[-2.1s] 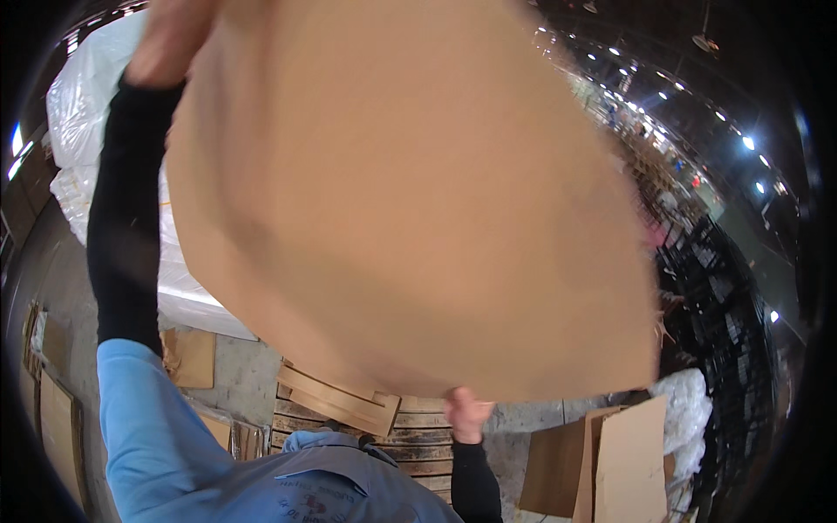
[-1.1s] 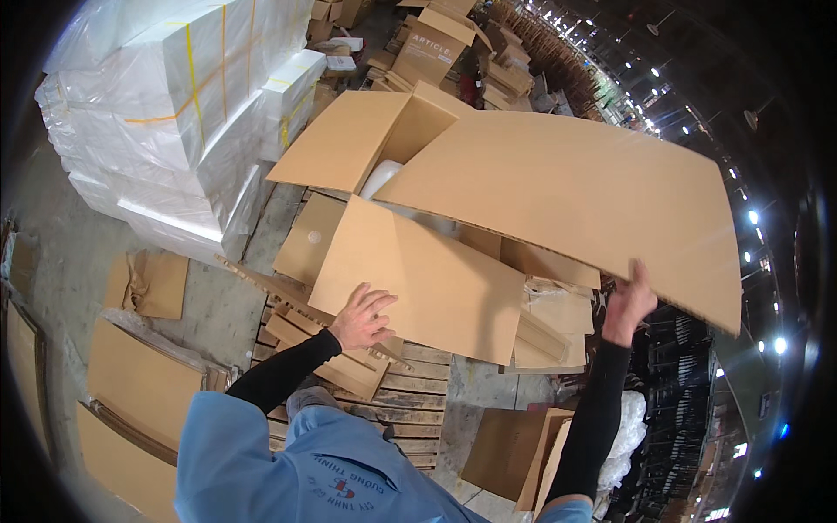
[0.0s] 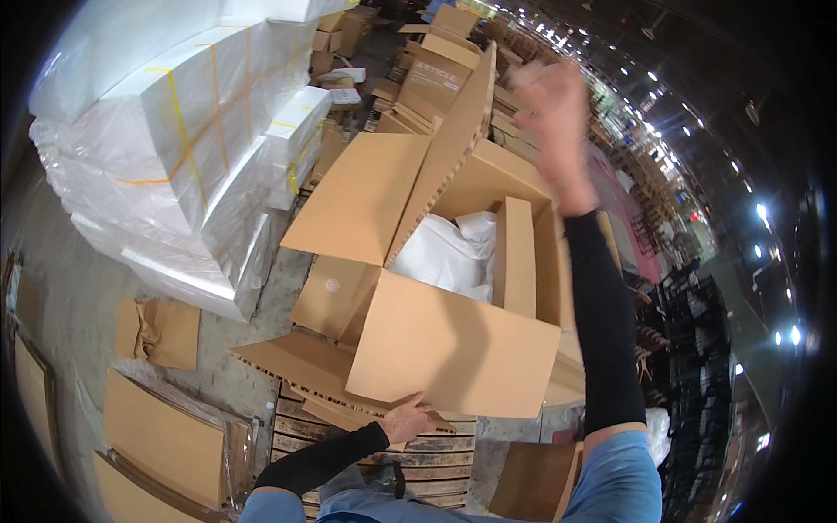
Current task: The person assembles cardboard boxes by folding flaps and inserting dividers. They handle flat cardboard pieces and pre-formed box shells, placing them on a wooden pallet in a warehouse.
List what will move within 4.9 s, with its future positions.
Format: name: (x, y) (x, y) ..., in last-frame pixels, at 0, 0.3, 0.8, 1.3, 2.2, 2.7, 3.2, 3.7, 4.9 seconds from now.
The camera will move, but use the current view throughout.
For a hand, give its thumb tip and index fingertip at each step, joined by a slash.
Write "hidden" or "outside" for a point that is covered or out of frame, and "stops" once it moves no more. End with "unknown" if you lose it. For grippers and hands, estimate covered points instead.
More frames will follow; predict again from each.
honeycomb cardboard panel: (447, 150) (416, 201) (425, 205) (416, 204) (436, 205) (450, 206) stops
honeycomb cardboard panel: (320, 373) (320, 374) (324, 373) (327, 377) (500, 238) (626, 251) (720, 264) (639, 208) (544, 241)
large open cardboard box: (458, 275) (458, 275) (458, 275) (458, 275) (458, 275) (447, 259) (456, 279) (447, 282) (442, 270)
left hand: (421, 430)/(421, 429) (430, 433)/(432, 431) (435, 431)/(438, 429) (419, 442)/(430, 437) (663, 244)/(656, 152) (488, 327)/(483, 302) (495, 306)/(481, 293) stops
right hand: (497, 90)/(539, 63) (413, 174)/(424, 170) (404, 235)/(428, 213) (409, 234)/(423, 211) (555, 419)/(561, 389) unknown

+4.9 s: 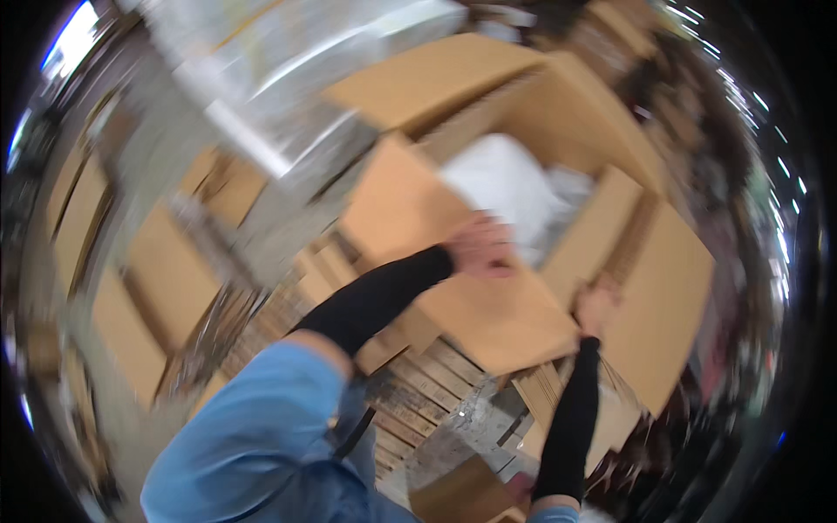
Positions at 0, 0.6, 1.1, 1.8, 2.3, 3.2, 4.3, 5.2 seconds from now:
wide honeycomb cardboard panel: hidden (121, 345) (121, 345) (121, 345) (147, 358) (104, 380) (121, 444) outside
wide honeycomb cardboard panel: hidden hidden hidden hidden hidden hidden (171, 404) (344, 423)
left hand: (506, 279)/(496, 258) (237, 378)/(233, 367) (193, 446)/(197, 453) (219, 402)/(219, 409) (208, 411)/(210, 417) (158, 436)/(163, 437) (54, 307)/(81, 260) (123, 244)/(177, 207)
right hand: (582, 289)/(604, 278) (321, 352)/(327, 337) (225, 203)/(230, 192) (179, 354)/(183, 353) (178, 353)/(182, 350) (114, 338)/(120, 334) outside outside

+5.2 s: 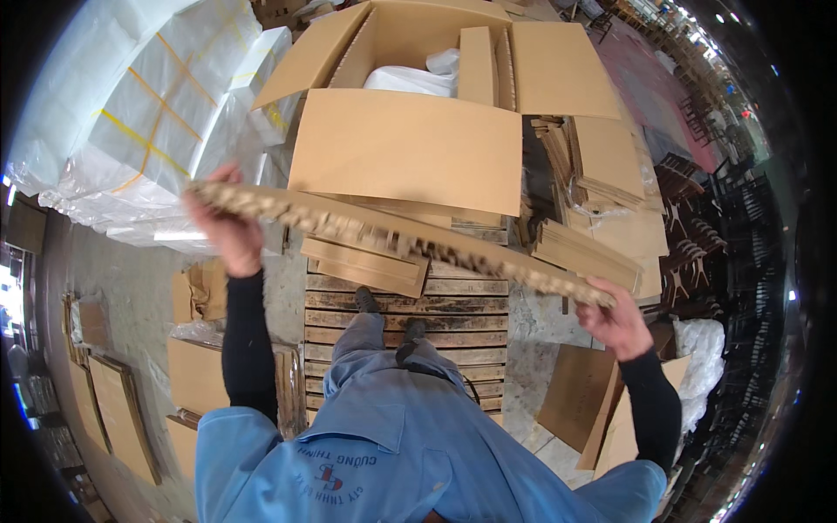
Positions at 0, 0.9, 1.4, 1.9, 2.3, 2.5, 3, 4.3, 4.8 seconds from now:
wide honeycomb cardboard panel: (399, 238) outside outside outside outside outside outside (420, 88) (407, 74)
wide honeycomb cardboard panel: (399, 226) (367, 185) (351, 163) (351, 163) hidden hidden hidden hidden hidden
right hand: (594, 274)/(582, 283) (646, 175)/(642, 148) unknown

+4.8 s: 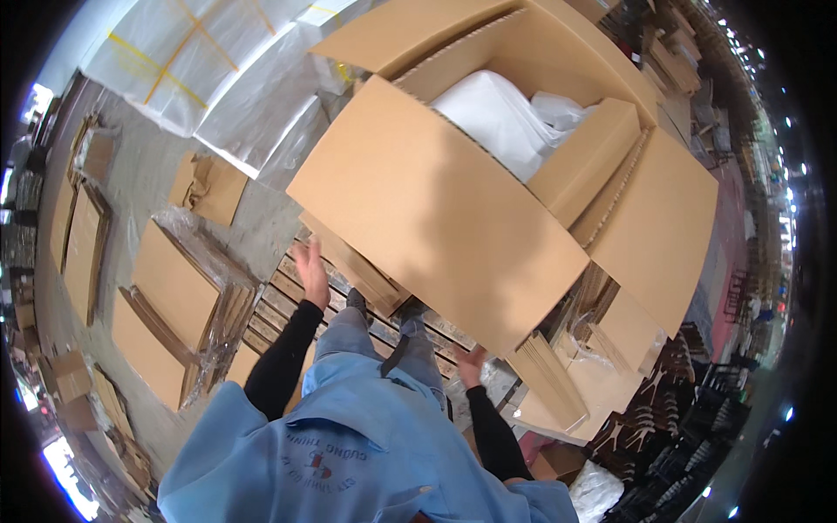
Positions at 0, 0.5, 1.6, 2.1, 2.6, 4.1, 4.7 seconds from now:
wide honeycomb cardboard panel: hidden (393, 223) (321, 315) outside (773, 251) (668, 47) (671, 39)
large open cardboard box: (497, 163) (529, 169) (521, 153) stops
left hand: (327, 234)/(316, 229) (346, 130)/(355, 131) (227, 309)/(223, 292) (403, 279)/(371, 249) (605, 230)/(591, 193) (533, 109)/(512, 89) (492, 77)/(482, 59)
right hand: (459, 344)/(470, 332) (454, 242)/(486, 219) (436, 397)/(423, 386) unknown

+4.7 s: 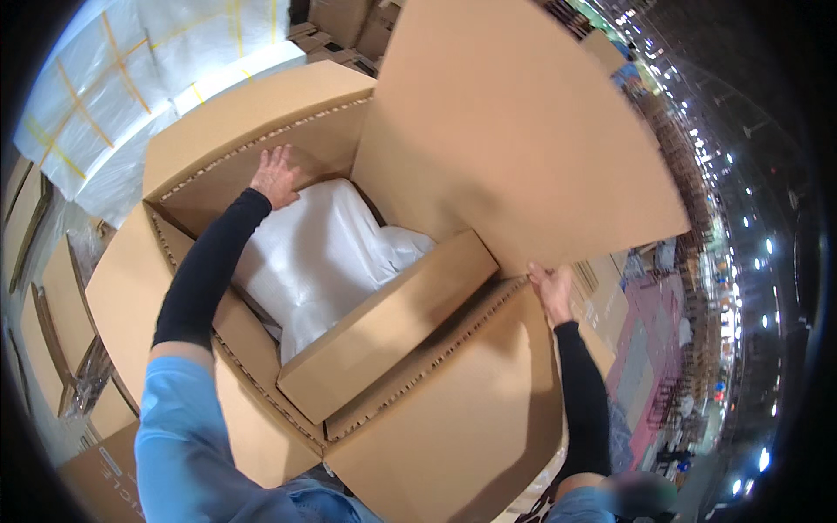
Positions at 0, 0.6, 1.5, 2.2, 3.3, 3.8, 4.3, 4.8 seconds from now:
wide honeycomb cardboard panel: (504, 137) (406, 180) hidden hidden hidden hidden hidden hidden
bundle of cardboard edge protectors: hidden hidden outside outside (353, 478) (331, 450) (328, 458) (331, 518)
left hand: (293, 200)/(289, 173) (237, 364)/(237, 361) outside (341, 477)/(348, 459) (338, 485)/(342, 475) (291, 440)/(298, 431) (279, 427)/(288, 415) (249, 520)/(254, 496)
right hand: (539, 254)/(554, 241) (452, 237)/(471, 207) outside (279, 489)/(276, 481) (298, 491)/(296, 485) (315, 489)/(310, 481) (355, 493)/(353, 486) outside/(314, 513)

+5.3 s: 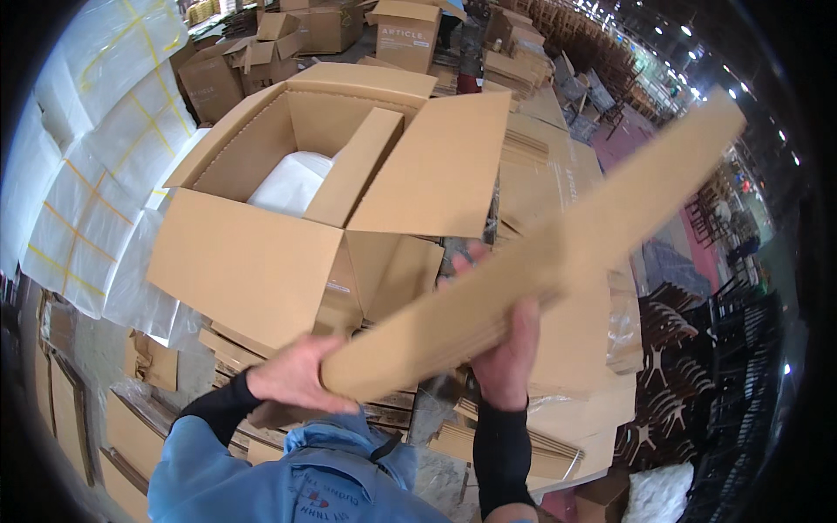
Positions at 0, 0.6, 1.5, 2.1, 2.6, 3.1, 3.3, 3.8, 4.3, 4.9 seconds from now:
bundle of cardboard edge protectors: (536, 261) (298, 192) (320, 180) (320, 180) (320, 180) (320, 180) (320, 180) (320, 180) (320, 180) (319, 203)
long cardboard edge protector: hidden (409, 139) (444, 123) (491, 57) (461, 54) (424, 53) (418, 63) (448, 62) (414, 107) (422, 108)
left hand: (351, 411)/(354, 359) (266, 236)/(250, 212) (410, 175)/(412, 172) (424, 130)/(414, 119) (419, 129)/(408, 118) (419, 129)/(407, 118) (417, 130)/(405, 119) (420, 131)/(408, 118) (429, 124)/(413, 116) (320, 188)/(308, 172)
right hand: (525, 293)/(499, 251) (412, 128)/(414, 135) (478, 105)/(456, 100) (537, 4)/outside unknown

